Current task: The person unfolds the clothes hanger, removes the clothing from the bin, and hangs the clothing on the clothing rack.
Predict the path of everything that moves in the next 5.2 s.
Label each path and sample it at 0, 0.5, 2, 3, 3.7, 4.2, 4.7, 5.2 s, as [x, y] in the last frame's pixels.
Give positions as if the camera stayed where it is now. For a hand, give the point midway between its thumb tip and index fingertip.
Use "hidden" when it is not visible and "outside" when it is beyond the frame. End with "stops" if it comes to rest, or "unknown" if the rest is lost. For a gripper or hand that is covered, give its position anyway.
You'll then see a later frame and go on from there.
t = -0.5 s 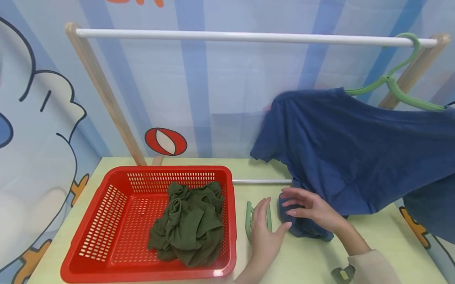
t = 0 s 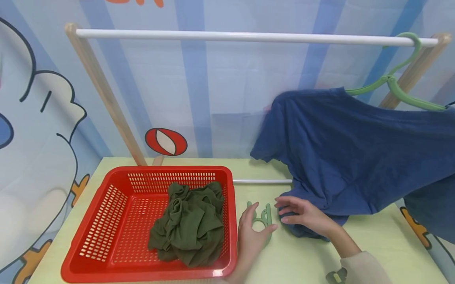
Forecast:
green folding clothes hanger: [260, 220] [265, 221] [273, 221] [279, 208] [262, 192] [253, 187] stops
left hand: [264, 207] [266, 213] [268, 213] [272, 203] [250, 191] [238, 176] [236, 171] [240, 167]
right hand: [274, 203] [273, 211] [277, 211] [280, 197] [268, 183] [262, 179] [259, 178] [258, 167]

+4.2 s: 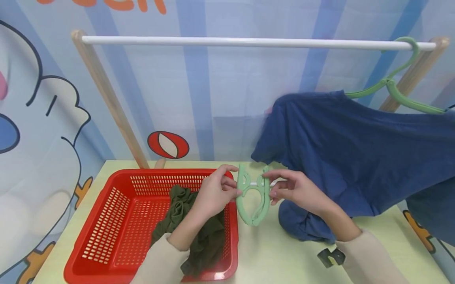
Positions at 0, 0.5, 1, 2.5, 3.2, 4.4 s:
green folding clothes hanger: [253, 188] [250, 188] [251, 187] [249, 182] [255, 165] [256, 174]
left hand: [239, 178] [238, 173] [241, 169] [203, 168] [205, 170] [212, 180]
right hand: [263, 181] [260, 180] [259, 169] [294, 170] [284, 181] [279, 185]

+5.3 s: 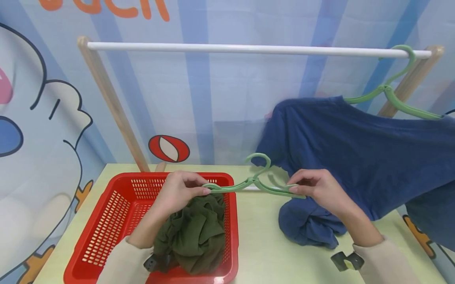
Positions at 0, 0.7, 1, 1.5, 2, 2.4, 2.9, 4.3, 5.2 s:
green folding clothes hanger: [253, 179] [239, 173] [235, 171] [232, 169] [236, 163] [259, 183] [262, 189] [262, 188] [274, 178]
left hand: [210, 185] [201, 184] [202, 185] [203, 185] [201, 179] [218, 191] [222, 194] [219, 187] [198, 178]
right hand: [284, 183] [299, 177] [300, 175] [301, 170] [301, 172] [277, 180] [268, 194] [270, 193] [275, 186]

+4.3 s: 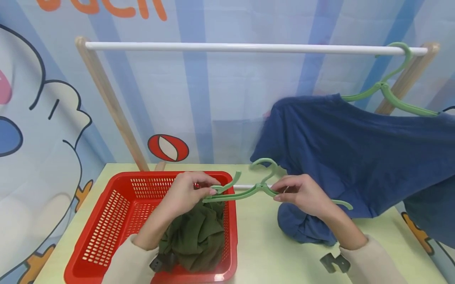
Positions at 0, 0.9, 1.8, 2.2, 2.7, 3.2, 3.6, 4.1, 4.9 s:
green folding clothes hanger: [260, 186] [272, 176] [277, 171] [275, 170] [287, 165] [303, 170] [306, 177] [310, 180] [298, 189]
olive green T-shirt: [195, 234] [195, 234] [195, 234] [195, 234] [195, 234] [195, 234] [190, 230] [187, 228] [182, 223]
left hand: [217, 186] [197, 176] [199, 173] [198, 170] [200, 176] [200, 208] [201, 214] [184, 203] [179, 179]
right hand: [268, 191] [273, 184] [276, 181] [275, 181] [285, 175] [300, 178] [303, 185] [306, 187] [297, 195]

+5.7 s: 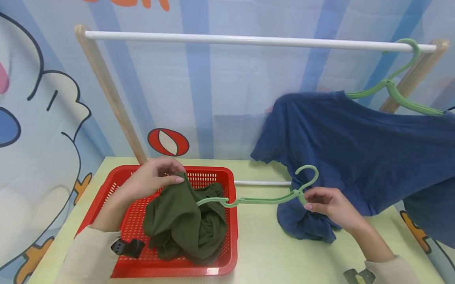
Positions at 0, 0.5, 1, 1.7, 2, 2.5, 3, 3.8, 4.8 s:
green folding clothes hanger: [298, 193] [285, 193] [280, 188] [284, 170] [277, 165] [258, 168] [252, 165] [194, 141] [180, 126]
olive green T-shirt: [186, 220] [189, 220] [191, 221] [195, 218] [195, 218] [200, 218] [200, 218] [181, 210] [178, 205]
left hand: [188, 174] [201, 176] [208, 177] [209, 175] [214, 172] [227, 171] [227, 177] [182, 159] [168, 147]
right hand: [296, 198] [284, 199] [279, 195] [284, 179] [280, 175] [263, 177] [258, 173] [234, 209] [233, 207]

